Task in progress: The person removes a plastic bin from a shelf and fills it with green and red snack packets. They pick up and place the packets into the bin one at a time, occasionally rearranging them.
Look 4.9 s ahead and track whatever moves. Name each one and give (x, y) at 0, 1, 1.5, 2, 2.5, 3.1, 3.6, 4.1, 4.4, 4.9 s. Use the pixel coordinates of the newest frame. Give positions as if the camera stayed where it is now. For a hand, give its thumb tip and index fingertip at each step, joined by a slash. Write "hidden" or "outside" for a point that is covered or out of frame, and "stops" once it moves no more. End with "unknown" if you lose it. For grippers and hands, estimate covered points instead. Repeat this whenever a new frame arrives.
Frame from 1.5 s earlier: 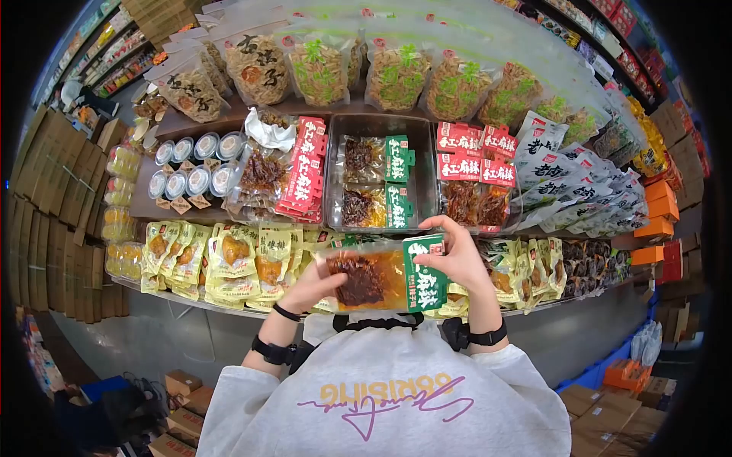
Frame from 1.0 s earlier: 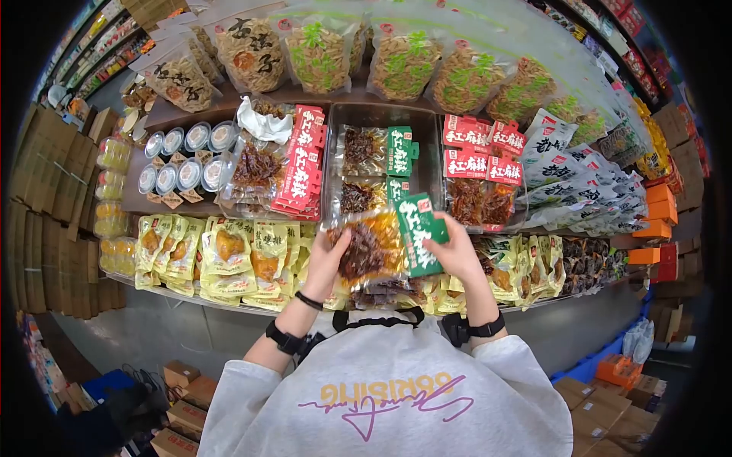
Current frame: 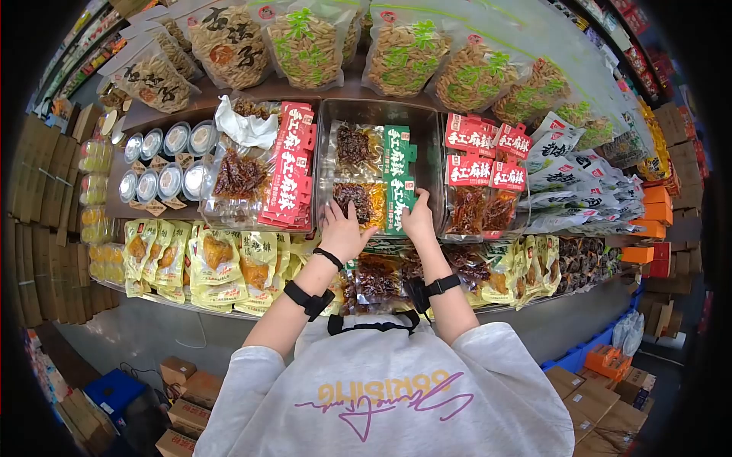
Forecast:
green-label snack packets: (372, 207) (390, 203) (387, 201) (375, 203) (385, 217) stops
green-label snack packets: hidden hidden hidden hidden hidden (377, 277) (373, 279) (407, 271) (418, 251) (372, 256)
left hand: (374, 229)/(346, 202) (392, 169)/(404, 159) (402, 170)/(412, 157) (370, 224)/(346, 191) (373, 228)/(337, 204) (370, 228)/(342, 203) (345, 295)/(334, 292) (359, 307)/(351, 289) (425, 370)/(393, 262) (327, 299)/(332, 261)
right hand: (406, 207)/(421, 188) (405, 214)/(416, 186) (394, 215)/(417, 187) (391, 219)/(408, 188) (429, 253)/(427, 237) (391, 307)/(379, 263) (385, 296)/(370, 266) (443, 288)/(442, 259) (438, 308)/(458, 270) (458, 276)/(499, 223)

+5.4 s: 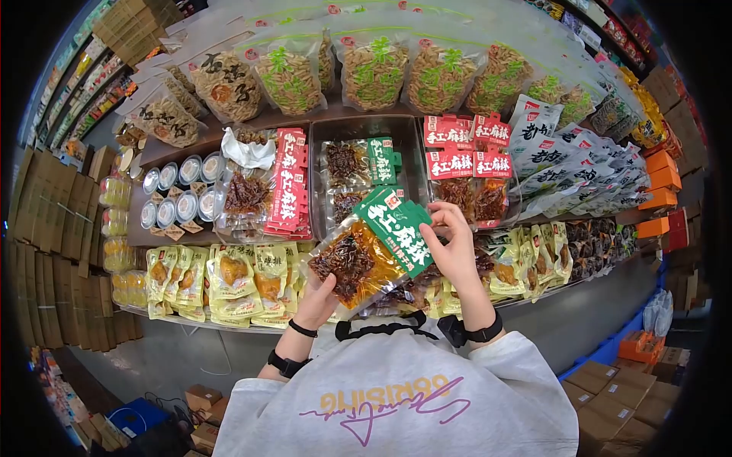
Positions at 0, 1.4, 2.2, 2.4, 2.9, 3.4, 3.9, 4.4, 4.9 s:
green-label snack packets: (368, 251) (365, 212) stops
green-label snack packets: hidden hidden hidden (426, 256) (423, 265) (420, 273) (362, 208) (385, 316) (383, 274)
left hand: (332, 274)/(332, 251) (365, 225)/(358, 193) (361, 231)/(341, 200) (353, 262)/(348, 233) (357, 292)/(358, 277) (386, 317)/(390, 305) (331, 264)/(340, 240) (352, 324)/(359, 299) (354, 274)/(342, 257)
right hand: (421, 227)/(428, 224) (390, 214)/(408, 187) (427, 223)/(428, 200) (454, 262)/(453, 251) (426, 277)/(423, 254) (449, 290)/(448, 264) (360, 307)/(350, 263) (410, 303)/(407, 273) (420, 281)/(421, 254)

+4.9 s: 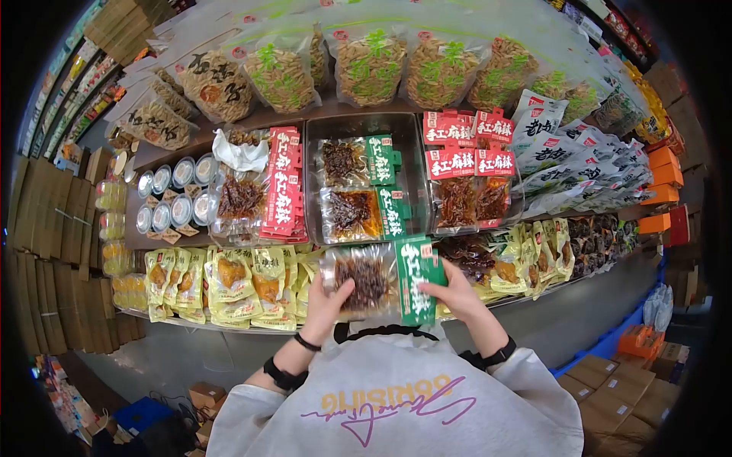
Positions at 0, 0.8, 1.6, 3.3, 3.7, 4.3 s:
green-label snack packets: (381, 280) (353, 153) (361, 157) stops
green-label snack packets: hidden hidden hidden (481, 271) (376, 313) (379, 324)
left hand: (352, 281)/(339, 263) (351, 181)/(365, 142) (359, 212)/(364, 173) (371, 299)/(374, 284) (323, 275)/(354, 255) (296, 335)/(328, 293)
right hand: (419, 288)/(420, 259) (380, 143)/(402, 130) (400, 197)/(400, 178) (509, 280)/(507, 271) (437, 336)/(421, 339) (417, 328)/(426, 283)

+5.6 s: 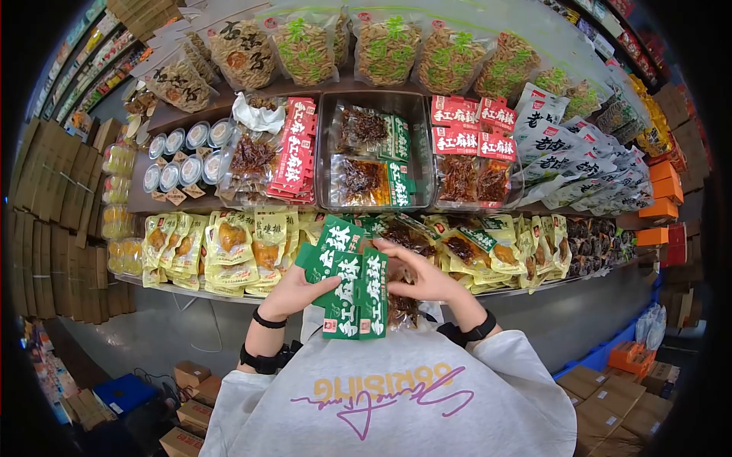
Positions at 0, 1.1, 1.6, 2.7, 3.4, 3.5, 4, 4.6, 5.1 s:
green-label snack packets: (366, 286) (364, 268) (355, 274) (356, 274) (381, 177) stops
green-label snack packets: hidden hidden hidden hidden hidden hidden (418, 225) (394, 232) (356, 249)
left hand: (339, 281)/(338, 256) (338, 269)/(324, 236) (325, 281)/(308, 249) (330, 268)/(328, 246) (355, 165)/(356, 145) (357, 167)/(357, 147) (359, 184)/(353, 155) (385, 252)/(390, 222) (338, 252)/(343, 252)
right hand: (389, 278)/(384, 249) (400, 268)/(407, 230) (395, 280)/(389, 244) (385, 286)/(388, 253) (402, 202)/(412, 179) (398, 196)/(404, 172) (452, 222)/(450, 216) (421, 237)/(417, 233) (469, 259)/(476, 233)

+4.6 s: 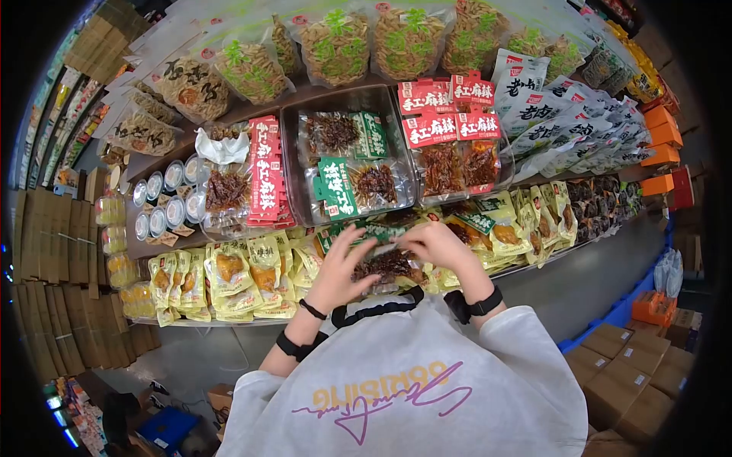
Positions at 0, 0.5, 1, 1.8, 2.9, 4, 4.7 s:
green-label snack packets: (377, 244) (344, 263) (343, 274) (346, 276) (359, 271) (347, 132) (349, 131)
left hand: (371, 267)/(369, 237) (328, 271)/(333, 269) (320, 279)/(324, 273) (319, 282)/(321, 281) (338, 305)/(337, 286) (326, 124)/(307, 112) (324, 128)/(302, 111)
right hand: (408, 244)/(403, 240) (467, 250)/(470, 222) (419, 264)/(405, 251) (405, 239)/(396, 229) (403, 277)/(385, 237) (382, 134)/(391, 110) (411, 179)/(399, 175)

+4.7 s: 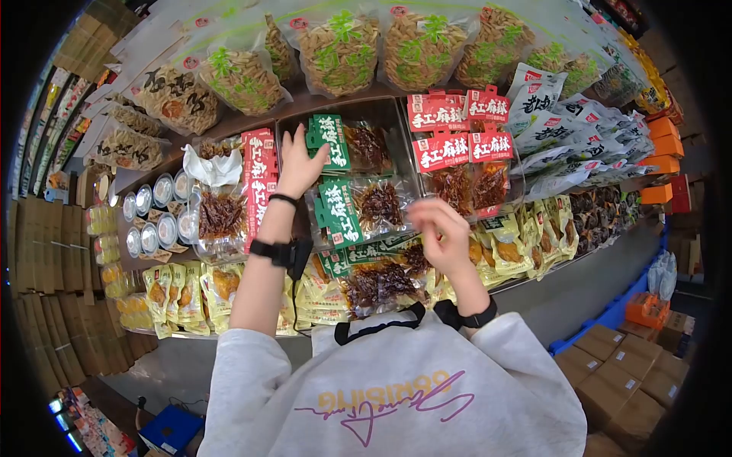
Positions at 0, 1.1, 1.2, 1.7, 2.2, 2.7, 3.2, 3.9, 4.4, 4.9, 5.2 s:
green-label snack packets: (391, 272) (391, 272) (391, 272) (389, 271) (388, 268) (354, 329) (350, 220) (358, 212) stops
left hand: (326, 148)/(300, 126) (316, 290)/(301, 273) (319, 292)/(306, 273) (320, 293)/(313, 273) (327, 295)/(317, 276) (253, 333)/(301, 299) (331, 207)/(327, 200) (332, 205)/(323, 194) (332, 198)/(320, 183) (356, 215)/(330, 186) (354, 212)/(334, 183)
right hand: (424, 218)/(413, 215) (410, 311)/(410, 260) (409, 309)/(409, 261) (402, 295)/(396, 262) (414, 281)/(403, 259) (410, 328)/(385, 333) (409, 235)/(392, 218) (363, 207)/(360, 170) (352, 207)/(353, 177) (364, 201)/(363, 179) (364, 199)/(364, 178)

